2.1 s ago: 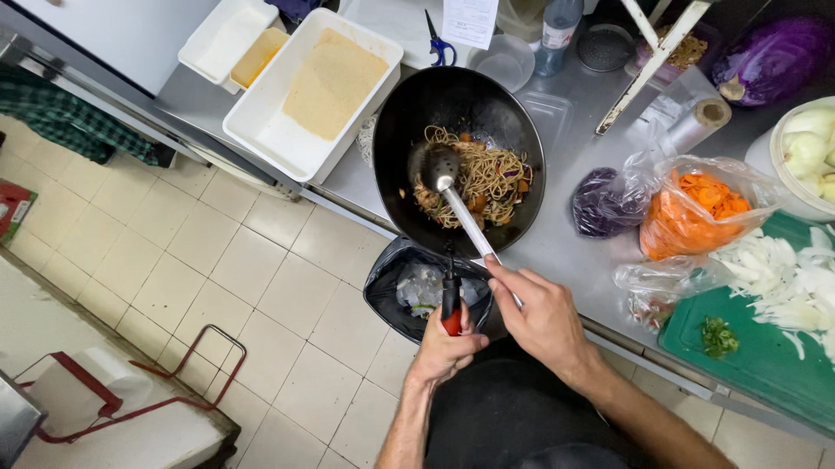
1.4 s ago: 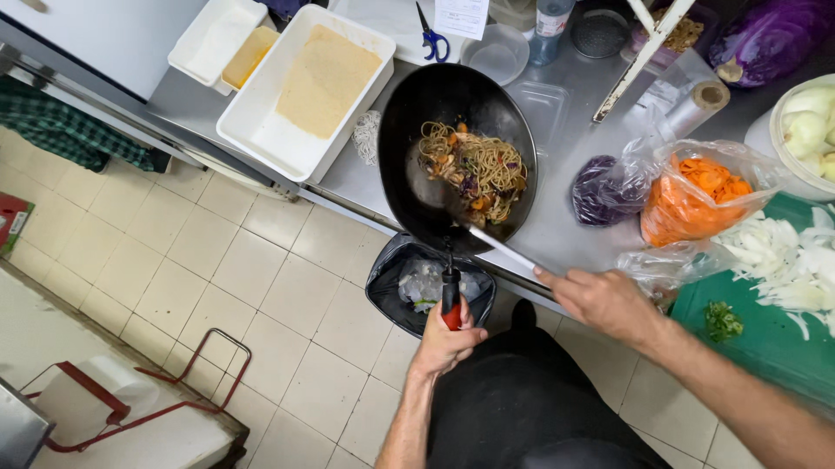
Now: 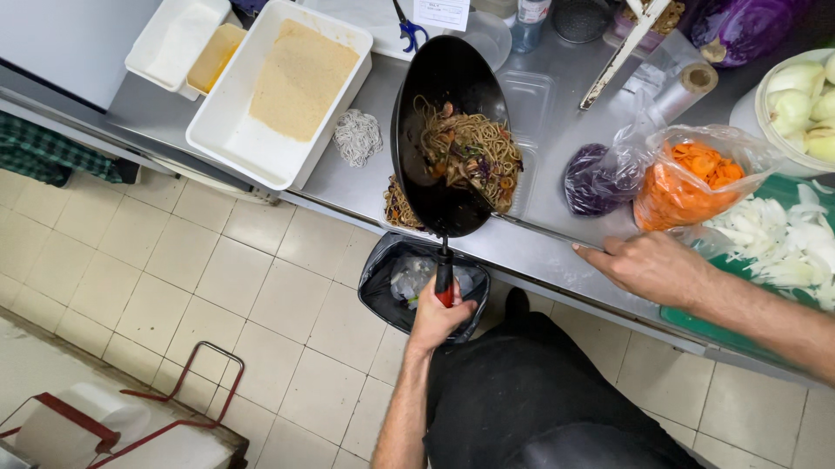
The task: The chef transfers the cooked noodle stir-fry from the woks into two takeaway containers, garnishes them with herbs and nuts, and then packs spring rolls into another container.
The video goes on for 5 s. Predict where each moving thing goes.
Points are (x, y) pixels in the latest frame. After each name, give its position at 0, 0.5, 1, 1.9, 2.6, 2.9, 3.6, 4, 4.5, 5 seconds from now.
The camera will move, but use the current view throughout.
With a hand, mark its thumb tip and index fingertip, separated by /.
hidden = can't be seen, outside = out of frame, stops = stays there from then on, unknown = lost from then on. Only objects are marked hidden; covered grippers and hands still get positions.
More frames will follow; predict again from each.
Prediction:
black wok with red handle: (451, 137) (439, 135) (448, 126) (442, 141) (447, 143) (438, 155) (434, 157) stops
long metal serving spoon: (526, 224) (545, 233) (498, 230) (557, 225) (572, 233) (589, 186) (564, 200) (574, 175) (569, 193) (571, 178)
portion of stir-fried noodles: (472, 154) (470, 158) (477, 161) (474, 169) (487, 173) (489, 182) stops
left hand: (475, 303)/(455, 298) (466, 302)/(450, 293) (480, 296)/(465, 286) (476, 306)/(461, 299) (477, 309)/(449, 263) (482, 319)/(446, 277) (481, 321)/(448, 279) (479, 323)/(446, 285) (478, 324)/(446, 286) (473, 321)/(439, 284)
right hand: (621, 258)/(579, 244) (619, 271)/(595, 256) (570, 264)/(552, 258) (622, 259)/(596, 241) (623, 265)/(605, 253) (635, 231)/(623, 212) (593, 236)/(586, 221) (616, 216)/(606, 200) (614, 235)/(600, 216) (606, 224)/(601, 204)

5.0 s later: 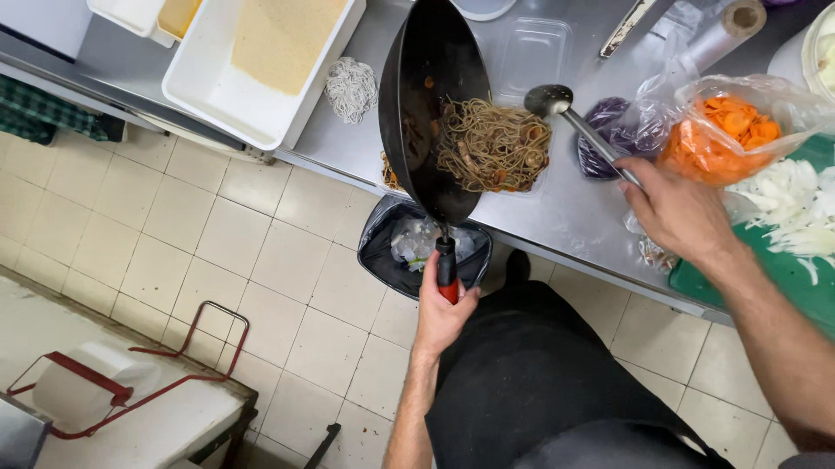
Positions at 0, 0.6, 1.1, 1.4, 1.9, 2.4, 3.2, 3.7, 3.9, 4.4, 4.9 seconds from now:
long metal serving spoon: (590, 135) (595, 148) (607, 154) (607, 187) (592, 214) (604, 213) (572, 223) (541, 205) (548, 205) (565, 228) (580, 222)
left hand: (477, 288)/(442, 250) (476, 289)/(442, 250) (475, 292)/(442, 251) (474, 292)/(443, 255) (469, 290)/(444, 280) (465, 284)/(442, 271) (470, 280)/(447, 269) (483, 279)/(459, 273) (479, 277)/(455, 273) (462, 277)/(442, 270) (460, 283)/(439, 275)
right hand: (625, 187)/(620, 165) (625, 198)/(617, 182) (639, 208)/(633, 191) (640, 243)/(630, 227) (627, 267)/(616, 250) (653, 280)/(638, 256) (623, 280)/(609, 258) (607, 267)/(579, 232) (604, 261)/(586, 240) (624, 286)/(605, 263) (620, 285)/(606, 263)

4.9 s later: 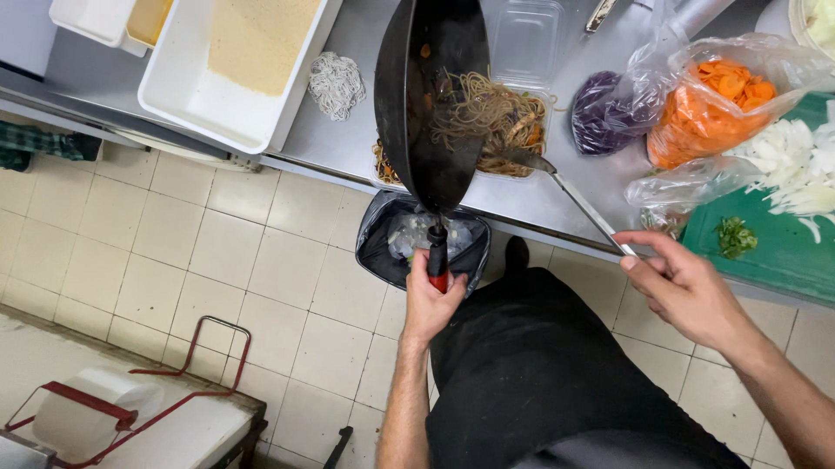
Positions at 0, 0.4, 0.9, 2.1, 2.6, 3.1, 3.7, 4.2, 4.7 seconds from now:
black wok with red handle: (432, 99) (432, 99) (417, 117) (453, 92) (453, 75) (448, 75) (452, 75) (448, 73) (452, 80)
long metal serving spoon: (581, 203) (576, 208) (559, 191) (575, 148) (547, 156) (505, 133) (512, 184) (522, 188) (513, 177)
portion of stir-fried noodles: (489, 122) (490, 123) (492, 133) (501, 130) (509, 130) (517, 130) stops
left hand: (464, 275)/(442, 270) (471, 280)/(448, 273) (478, 296)/(457, 286) (485, 283)/(462, 276) (486, 273)/(466, 260) (487, 277)/(468, 267) (489, 274)/(464, 269) (483, 269)/(459, 264) (484, 276)/(460, 274)
right hand: (626, 263)/(610, 242) (621, 269)/(607, 250) (579, 250)/(576, 236) (608, 214)/(598, 194) (579, 217)/(572, 194) (532, 218)/(525, 192) (547, 250)/(532, 224) (559, 257)/(543, 231) (552, 250)/(538, 221)

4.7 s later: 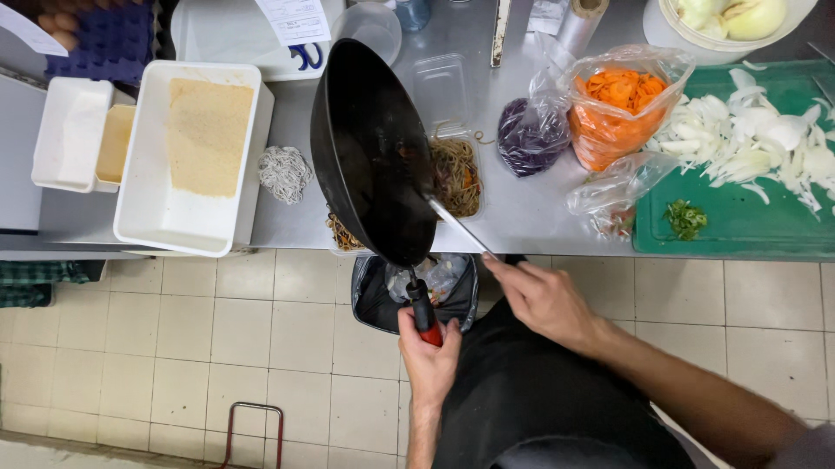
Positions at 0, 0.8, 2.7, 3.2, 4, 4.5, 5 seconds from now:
long metal serving spoon: (453, 223) (473, 218) (516, 189) (503, 166) (478, 161) (493, 169) (525, 195)
portion of stir-fried noodles: (454, 177) (454, 177) (454, 177) (454, 177) (454, 177) (452, 197) (435, 196)
clear hinged takeaway container: (446, 134) (446, 134) (446, 134) (446, 134) (446, 134) (455, 147) (431, 154)
right hand: (508, 281)/(486, 258) (521, 278)/(505, 256) (555, 229)/(544, 205) (528, 200)/(521, 178) (531, 192)/(511, 177) (559, 205)/(539, 190) (588, 234)/(568, 216)

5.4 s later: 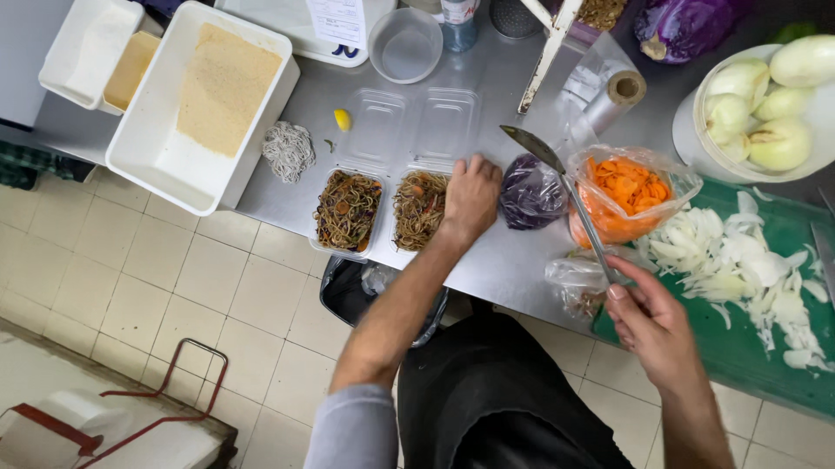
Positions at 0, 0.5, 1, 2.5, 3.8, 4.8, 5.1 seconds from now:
long metal serving spoon: (583, 215) (616, 200) (459, 230) hidden hidden hidden hidden
pinch of chopped green herbs: hidden hidden hidden hidden (668, 339) (476, 247) (446, 227)
left hand: (493, 195)/(493, 178) (461, 165)/(455, 171) (314, 247)/(320, 229) (297, 449)/(312, 452) (518, 295)/(520, 282) (474, 262)/(463, 233) (442, 233)/(438, 220)
right hand: (613, 293)/(607, 259) (654, 279)/(650, 247) (510, 285)/(509, 268) (475, 326)/(477, 320) (661, 348)/(686, 331) (468, 249)/(476, 228) (442, 233)/(438, 212)

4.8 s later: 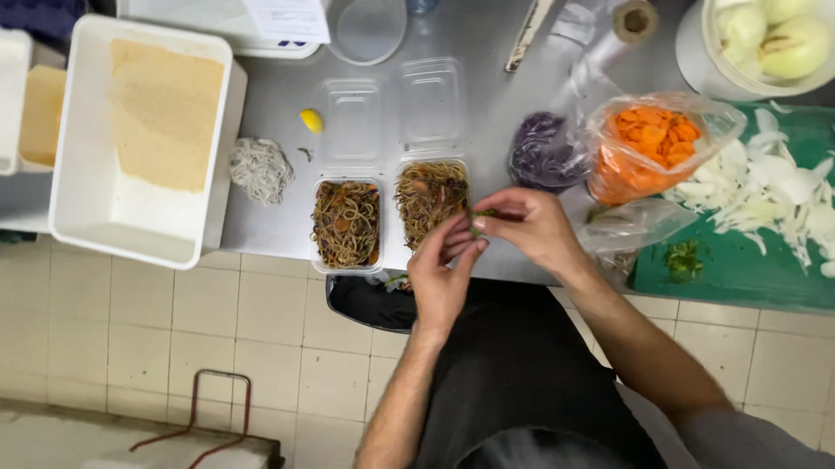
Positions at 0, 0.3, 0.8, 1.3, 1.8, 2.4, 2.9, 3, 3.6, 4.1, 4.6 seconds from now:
pinch of chopped green herbs: (479, 221) (440, 205) (434, 196) stops
pinch of chopped green herbs: hidden hidden hidden hidden (691, 259) (708, 261) (474, 229) (406, 229) (334, 215) (339, 223) (339, 223)
left hand: (483, 241)/(464, 212) (438, 214)/(431, 202) (433, 244)/(416, 220) (437, 204)/(426, 173) (455, 238)/(446, 213) (460, 245)/(451, 223) (494, 239)/(474, 211) (424, 234)/(402, 216) (340, 260)/(302, 246) (380, 256)/(365, 238) (434, 221)/(405, 188)
right hand: (472, 226)/(475, 202) (438, 215)/(428, 192) (441, 189)/(420, 174) (499, 182)/(494, 146) (683, 274)/(694, 252) (702, 270)/(711, 256) (482, 234)/(479, 212) (412, 234)/(406, 213) (349, 203)/(326, 190) (620, 206)/(621, 182) (446, 220)/(440, 195)

